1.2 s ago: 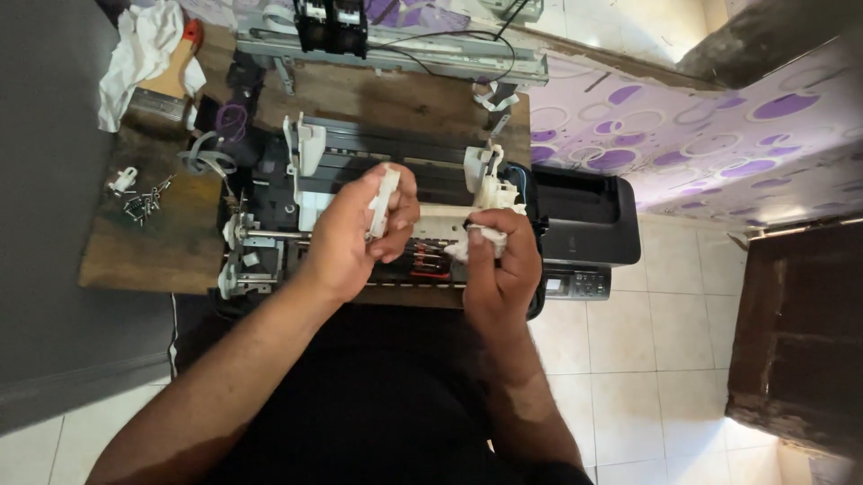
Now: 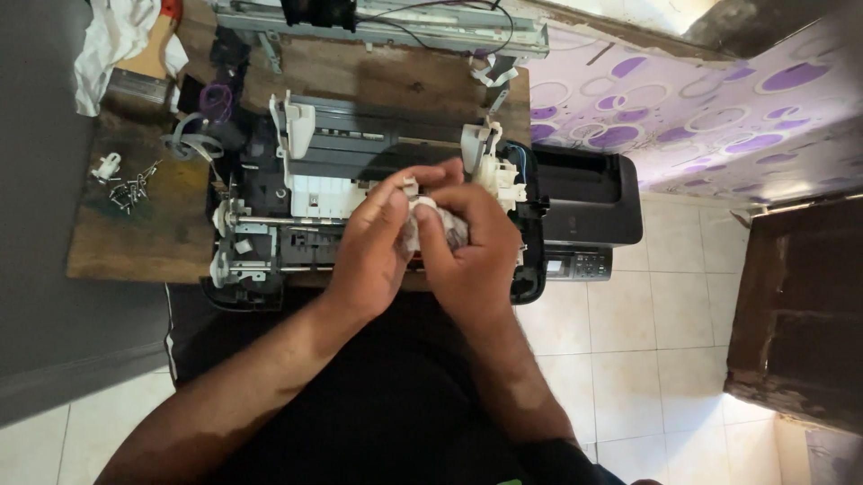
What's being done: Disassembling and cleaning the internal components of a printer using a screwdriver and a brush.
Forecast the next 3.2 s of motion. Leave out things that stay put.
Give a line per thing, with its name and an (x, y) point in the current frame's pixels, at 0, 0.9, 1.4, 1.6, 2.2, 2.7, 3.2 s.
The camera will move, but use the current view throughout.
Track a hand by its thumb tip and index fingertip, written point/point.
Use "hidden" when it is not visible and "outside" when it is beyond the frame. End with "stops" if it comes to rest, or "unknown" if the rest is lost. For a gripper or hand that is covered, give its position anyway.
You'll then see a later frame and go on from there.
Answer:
small crumpled white wipe: (440, 226) (430, 239) (433, 235) (414, 232) (425, 242) (432, 244) (447, 228)
left hand: (397, 192)/(441, 167) (416, 200)/(441, 183) (403, 184)/(427, 170) (398, 182)/(415, 171) (412, 196)/(418, 173) (414, 190)/(430, 167) (399, 185)/(399, 163)
right hand: (423, 205)/(427, 203) (426, 217)/(420, 210) (435, 230)/(431, 229) (418, 235)/(407, 234) (425, 225)/(421, 223) (442, 218)/(431, 222) (456, 215)/(458, 206)

